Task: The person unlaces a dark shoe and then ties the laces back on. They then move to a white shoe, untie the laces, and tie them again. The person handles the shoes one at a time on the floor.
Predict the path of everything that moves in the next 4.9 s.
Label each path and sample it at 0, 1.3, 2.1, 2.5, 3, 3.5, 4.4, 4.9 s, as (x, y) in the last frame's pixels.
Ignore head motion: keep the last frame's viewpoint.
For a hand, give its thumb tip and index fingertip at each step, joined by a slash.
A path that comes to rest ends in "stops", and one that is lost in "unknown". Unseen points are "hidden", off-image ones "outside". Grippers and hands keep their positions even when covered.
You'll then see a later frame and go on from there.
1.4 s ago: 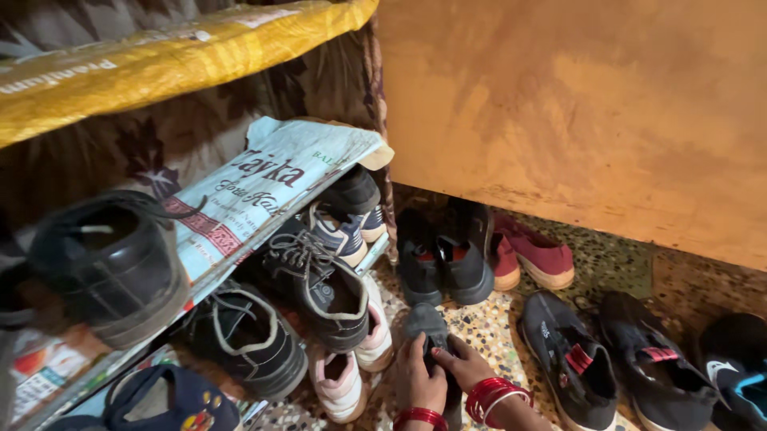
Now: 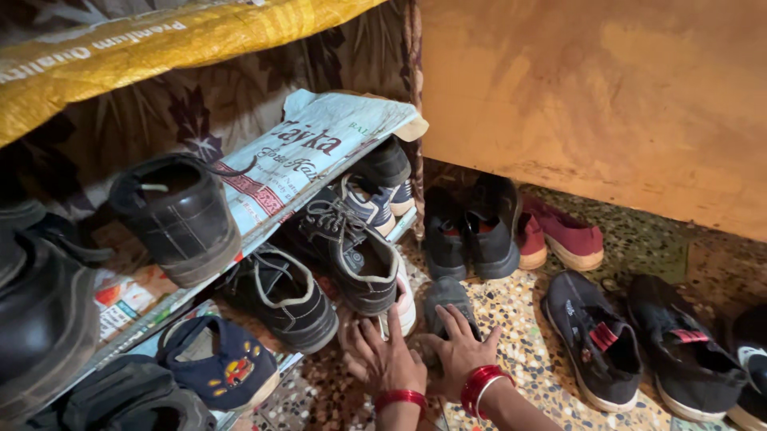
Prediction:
dark grey canvas shoe: (453, 317) (556, 327) stops
white sneaker with pink lining: (363, 329) (426, 341) (463, 348) stops
white sneaker with pink lining: (399, 305) (482, 336) (485, 337) (488, 337) (486, 340) (484, 338) (483, 332) (483, 330)
left hand: (413, 354)/(389, 298) (454, 377)/(469, 346) (403, 277)/(399, 263) (439, 327)/(429, 298) (437, 318)/(442, 304) (481, 337)/(471, 332) (428, 286)/(432, 298) (458, 299)/(443, 284)
right hand: (431, 391)/(426, 340) (501, 382)/(505, 353) (485, 357)/(486, 331) (495, 339)/(497, 323) (520, 338)/(526, 323) (503, 343)/(499, 335) (485, 336)/(491, 322) (487, 333)/(493, 319)

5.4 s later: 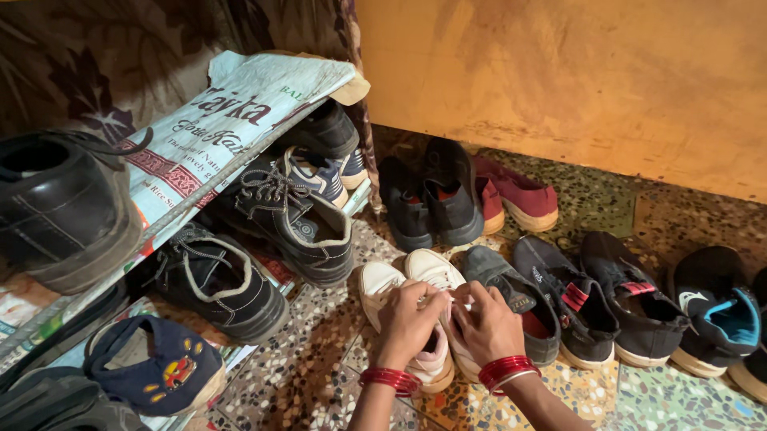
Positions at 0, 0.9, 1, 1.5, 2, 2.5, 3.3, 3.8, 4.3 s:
white sneaker with pink lining: (398, 311) (398, 311) (398, 311) (398, 311) (398, 311) (398, 311) (394, 327) (348, 301) (348, 301)
white sneaker with pink lining: (449, 305) (449, 308) (449, 308) (450, 309) (455, 314) (454, 313) (452, 327) (454, 340) (446, 334)
left hand: (444, 295)/(438, 302) (425, 281)/(414, 254) (428, 284)/(417, 267) (446, 307)/(444, 293) (417, 277)/(420, 276) (454, 318)/(425, 264) (435, 355)/(419, 279) (441, 326)/(433, 304) (419, 299)/(412, 297)
right hand: (454, 305)/(460, 295) (454, 301)/(458, 297) (456, 301)/(461, 298) (453, 311)/(459, 305) (498, 289)/(501, 278) (462, 313)/(472, 299) (477, 321)/(482, 314) (476, 338)/(481, 329) (469, 343)/(475, 329)

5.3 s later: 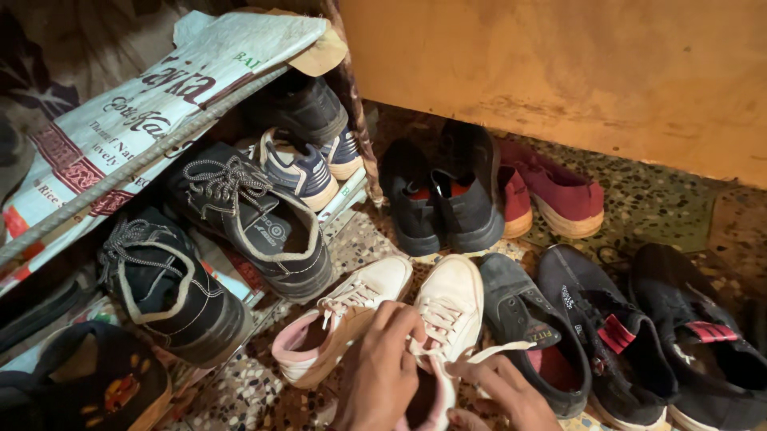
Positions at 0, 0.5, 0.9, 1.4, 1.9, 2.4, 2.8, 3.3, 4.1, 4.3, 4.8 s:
left hand: (402, 359)/(415, 338) (392, 330)/(388, 331) (398, 331)/(392, 315) (406, 340)/(406, 321) (417, 355)/(420, 332) (415, 321)/(420, 321) (424, 341)/(423, 334) (405, 315)/(415, 319) (417, 364)/(407, 339) (419, 365)/(407, 343) (413, 372)/(398, 353)
right hand: (450, 413)/(451, 370) (463, 395)/(448, 363) (504, 348)/(494, 350) (448, 384)/(435, 346) (454, 381)/(463, 378) (458, 359)/(454, 360) (463, 356)/(458, 358) (444, 391)/(465, 354) (451, 381)/(449, 372) (449, 390)/(449, 357) (477, 386)/(478, 386)

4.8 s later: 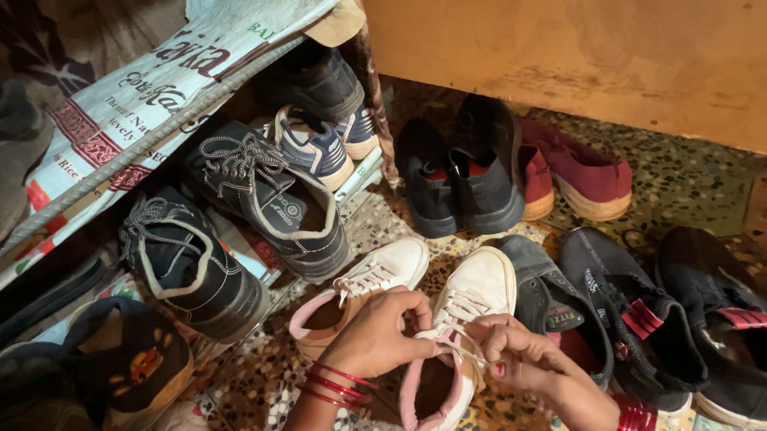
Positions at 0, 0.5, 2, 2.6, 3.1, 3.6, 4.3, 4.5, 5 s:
left hand: (433, 352)/(417, 334) (443, 368)/(432, 340) (443, 344)/(424, 328) (447, 342)/(436, 319) (446, 342)/(446, 324) (446, 341)/(447, 298) (446, 345)/(443, 324) (447, 341)/(436, 307) (427, 326)/(417, 328)
right hand: (498, 369)/(499, 370) (481, 357)/(494, 348) (486, 350)/(470, 320) (482, 364)/(464, 326) (480, 365)/(471, 338) (478, 362)/(475, 316) (477, 363)/(475, 348) (479, 363)/(473, 342) (467, 373)/(464, 351)

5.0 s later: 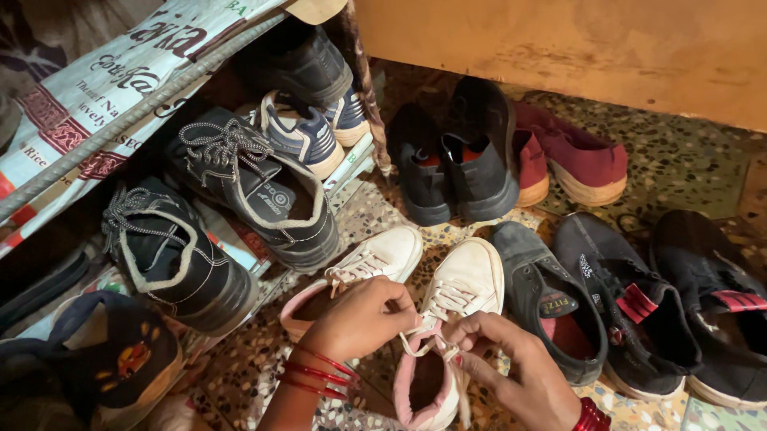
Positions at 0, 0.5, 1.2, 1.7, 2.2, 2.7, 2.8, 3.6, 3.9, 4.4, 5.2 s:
left hand: (417, 316)/(408, 318) (419, 296)/(415, 303) (417, 304)/(418, 303) (426, 332)/(427, 325) (425, 345)/(432, 317) (433, 359)/(438, 314) (432, 358)/(438, 315) (432, 346)/(423, 334) (425, 336)/(419, 325) (418, 333)/(405, 328) (449, 336)/(444, 328)
right hand: (458, 362)/(455, 340) (466, 345)/(465, 342) (452, 364)/(460, 338) (473, 349)/(461, 332) (449, 356)/(455, 325) (445, 353)/(450, 318) (454, 345)/(452, 324) (474, 319)/(471, 322) (470, 328)/(472, 326) (466, 349)/(486, 316) (467, 350)/(481, 318)

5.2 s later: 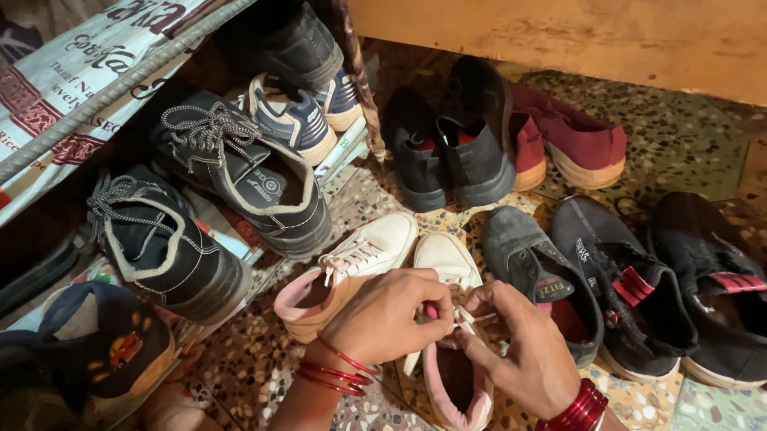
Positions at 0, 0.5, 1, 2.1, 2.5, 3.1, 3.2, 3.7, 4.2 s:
white sneaker with pink lining: (344, 274) (344, 274) (344, 274) (344, 274) (344, 274) (348, 264) (346, 260) (357, 323) (339, 352)
white sneaker with pink lining: (454, 328) (454, 329) (449, 329) (453, 328) (452, 329) (451, 323) (452, 319) (441, 324) (442, 299)
left hand: (447, 325)/(442, 318) (430, 342)/(429, 335) (438, 347)/(433, 329) (450, 345)/(432, 312) (434, 341)/(432, 294) (375, 298)/(355, 277) (384, 304)/(371, 270) (390, 295)/(396, 271) (382, 304)/(381, 286)
right hand: (465, 339)/(479, 307) (464, 337)/(478, 310) (460, 343)/(468, 314) (467, 330)/(458, 314) (599, 235)/(594, 234) (449, 349)/(438, 307) (457, 347)/(444, 298) (456, 323)/(459, 284) (413, 330)/(402, 295)

